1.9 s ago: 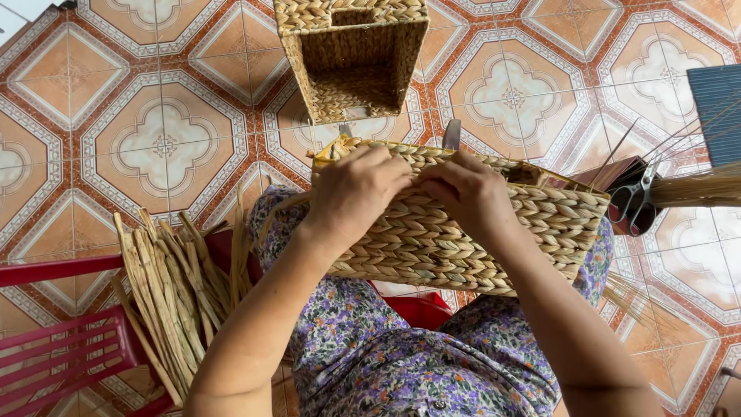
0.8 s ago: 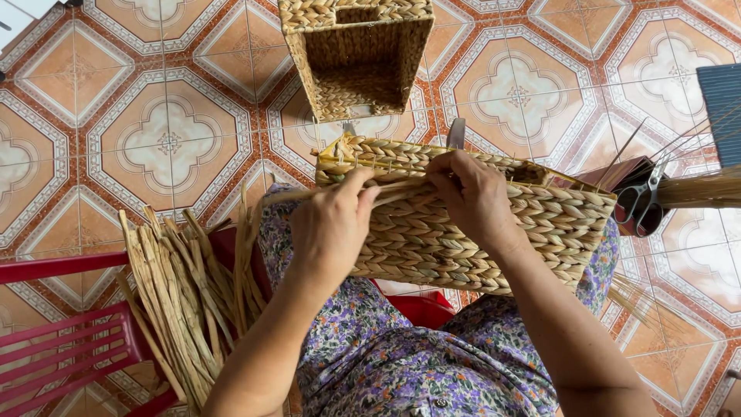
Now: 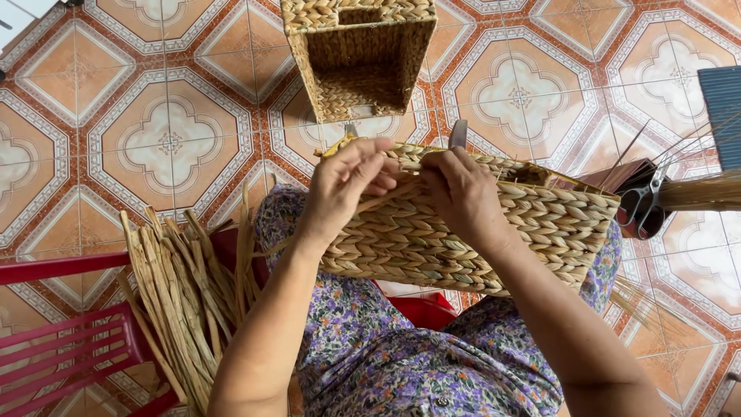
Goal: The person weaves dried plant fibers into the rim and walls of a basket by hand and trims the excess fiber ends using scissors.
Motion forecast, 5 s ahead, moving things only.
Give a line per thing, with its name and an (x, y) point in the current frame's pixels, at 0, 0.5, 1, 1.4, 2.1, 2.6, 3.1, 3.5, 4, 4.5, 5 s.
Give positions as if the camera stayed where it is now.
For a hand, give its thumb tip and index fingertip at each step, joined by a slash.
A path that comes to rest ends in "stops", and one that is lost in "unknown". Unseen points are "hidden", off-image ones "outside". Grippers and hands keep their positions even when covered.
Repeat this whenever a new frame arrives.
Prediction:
unfinished woven basket with yellow rim: (465, 222) (466, 220) (462, 219) (463, 219) (443, 212) (444, 213) (441, 213) (439, 214) (471, 222) stops
dried plant fiber strand: (365, 206) (293, 244) (304, 256) (297, 254) (329, 230) stops
long dried plant fiber strand: hidden hidden hidden hidden hidden (223, 299) (200, 315) (153, 355) (392, 254) (426, 186) (428, 185)
left hand: (388, 167)/(399, 156) (405, 167)/(410, 157) (420, 191)/(418, 181) (391, 174)/(379, 175) (199, 254)/(200, 249) (227, 268)/(228, 251) (148, 293)/(147, 288) (40, 275)/(42, 269) (381, 262)/(386, 244) (418, 205)/(417, 175) (416, 190)/(418, 175)
right hand: (427, 172)/(427, 164) (426, 183)/(424, 170) (425, 175)/(422, 165) (422, 168)/(425, 165) (534, 217)/(529, 218) (516, 213)/(513, 210) (512, 215)/(509, 212) (506, 220)/(502, 215) (414, 265)/(417, 253) (443, 180)/(440, 169) (440, 196)/(444, 193)

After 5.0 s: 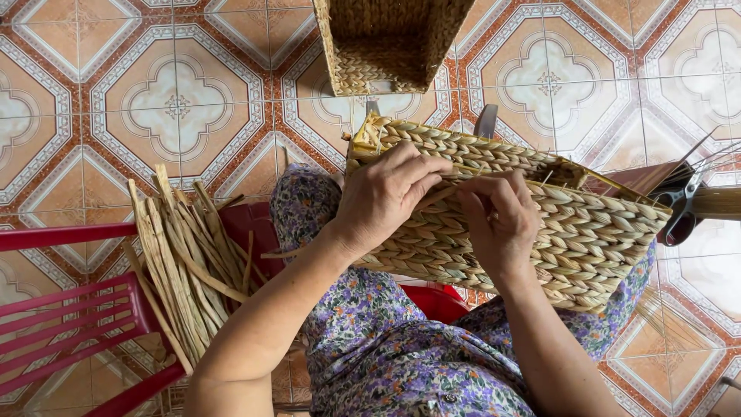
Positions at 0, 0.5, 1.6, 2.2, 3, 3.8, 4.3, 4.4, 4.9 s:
dried plant fiber strand: (289, 254) (289, 254) (351, 234) (345, 283) hidden hidden (384, 199) (342, 222) (371, 207)
long dried plant fiber strand: (454, 176) (445, 183) (318, 251) (390, 237) (206, 285) (369, 247) (262, 261) (229, 269) (305, 325)
left hand: (441, 181)/(445, 166) (446, 173)/(434, 169) (342, 134)/(361, 176) (424, 192)/(423, 173) (399, 179)/(401, 166) (412, 169)/(411, 164) (365, 174)/(368, 168) (333, 161)/(344, 158) (336, 187)/(338, 174)
right hand: (464, 189)/(469, 185) (453, 195)/(455, 189) (433, 165)/(437, 158) (427, 166)/(425, 157) (431, 177)/(430, 161) (433, 159)/(436, 147) (416, 168)/(416, 164) (420, 160)/(421, 156) (687, 247)/(714, 238)

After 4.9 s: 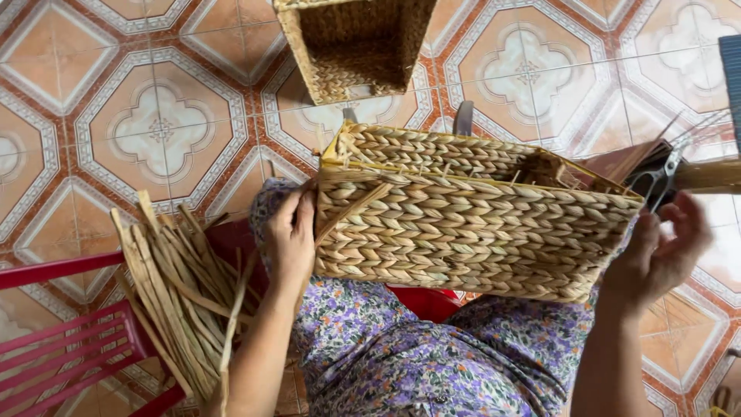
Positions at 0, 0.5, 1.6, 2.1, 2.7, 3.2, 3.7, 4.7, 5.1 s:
unfinished woven basket with yellow rim: (472, 214) (498, 231) (497, 235) (501, 230) (496, 230) (491, 234) (495, 231) (490, 230) (484, 237)
dried plant fiber strand: (351, 212) (351, 212) (349, 286) (392, 244) (368, 247) (350, 249) (272, 288) (373, 248) (340, 232)
long dried plant fiber strand: (236, 310) (236, 310) (282, 312) (280, 302) (260, 306) (273, 305) (334, 277) (297, 269) (271, 275)
left hand: (313, 197)/(316, 183) (334, 249)/(338, 235) (352, 210)/(366, 211) (385, 230)/(376, 218) (380, 258)/(369, 218) (333, 211)/(350, 202) (376, 228)/(371, 225) (373, 291)/(322, 239) (322, 246)/(325, 230)
right hand: (655, 221)/(679, 209) (645, 209)/(649, 189) (399, 210)/(399, 201) (394, 210)/(389, 202) (400, 208)/(397, 196) (378, 213)/(377, 205) (387, 204)/(381, 196) (373, 210)/(373, 198) (354, 235)/(348, 221)

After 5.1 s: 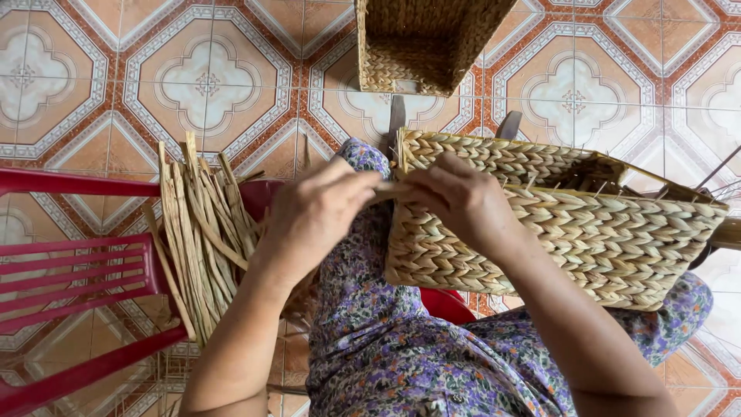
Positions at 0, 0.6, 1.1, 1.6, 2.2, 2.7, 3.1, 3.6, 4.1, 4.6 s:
dried plant fiber strand: (388, 192) (325, 266) (325, 265) (359, 245) (373, 233) (371, 235) (378, 244) (392, 196) (389, 199) (386, 202)
long dried plant fiber strand: (370, 184) (335, 184) (342, 171) (339, 212) (335, 261) stops
left hand: (376, 197)/(381, 182) (402, 187)/(409, 172) (399, 182)/(400, 175) (419, 182)/(415, 173) (421, 184)/(415, 172) (422, 184)/(414, 173) (421, 191)/(414, 174) (410, 181)/(410, 172) (414, 178)/(404, 174) (419, 180)/(409, 175)
right hand: (411, 192)/(408, 176) (429, 178)/(431, 161) (429, 188)/(425, 168) (450, 117)/(444, 119) (427, 160)/(420, 161) (430, 169)/(423, 171) (444, 150)/(437, 153) (445, 148)/(431, 151) (457, 153)/(417, 121) (434, 158)/(424, 152)

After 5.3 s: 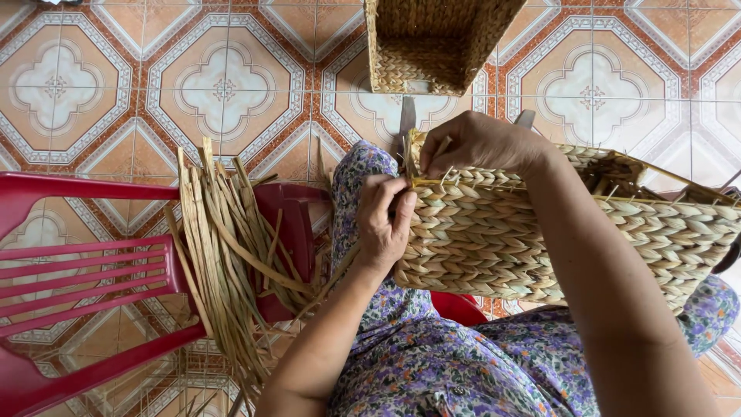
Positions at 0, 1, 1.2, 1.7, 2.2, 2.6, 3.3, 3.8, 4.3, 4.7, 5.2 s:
unfinished woven basket with yellow rim: (560, 222) (562, 234) (558, 239) (554, 245) (557, 236) (570, 226) (553, 239) (545, 241) (543, 241) (535, 241) (529, 238)
black-handled scissors: hidden (738, 240) (738, 240) (738, 240) (738, 240) (738, 240) (738, 240) (713, 244) outside (492, 299) (473, 279)
dried plant fiber strand: (438, 153) (329, 190) (299, 198) hidden hidden hidden (312, 171) stops
left hand: (412, 191)/(407, 185) (250, 193)/(258, 192) (178, 204)/(186, 208) (373, 222)/(372, 210) (345, 158)/(357, 165) (332, 154)/(347, 160) (363, 195)/(359, 189) (396, 218)/(387, 218) (398, 223)/(390, 218) (385, 210)/(394, 204) (383, 204)/(385, 207)
right hand: (429, 174)/(422, 166) (429, 181)/(419, 170) (415, 164)/(415, 156) outside (673, 278)/(677, 266) (671, 290)/(683, 271) (691, 276)/(714, 274) (693, 253)/(696, 254) outside (493, 285)/(494, 239) (473, 278)/(468, 234)

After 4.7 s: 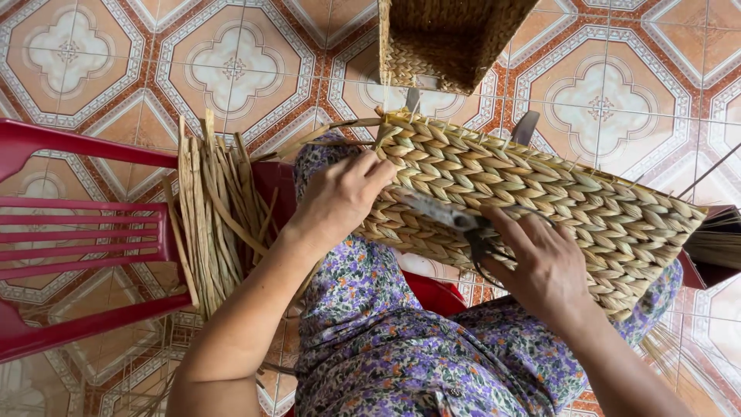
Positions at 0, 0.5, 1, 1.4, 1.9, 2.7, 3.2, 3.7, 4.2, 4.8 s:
unfinished woven basket with yellow rim: (527, 212) (522, 210) (526, 213) (526, 205) (528, 200) (545, 204) (538, 205) (534, 205) (528, 205) (524, 206)
black-handled scissors: (465, 225) (451, 212) (538, 130) (457, 92) (733, 57) outside outside outside outside outside
left hand: (379, 171)/(388, 166) (378, 167)/(379, 170) (404, 144)/(403, 125) (401, 148)/(404, 125) (400, 147)/(406, 124) (579, 144)/(592, 132) (544, 176)/(563, 166) (545, 179)/(565, 171) (539, 178)/(561, 168) (539, 182)/(559, 172)
right hand: (481, 256)/(486, 208) (462, 248)/(460, 202) (513, 216)/(532, 157) (464, 160)/(475, 123) (617, 172)/(618, 101) (705, 313)/(704, 248) (697, 274)/(713, 215) (670, 256)/(678, 199) (678, 247)/(679, 198) (630, 240)/(630, 188)

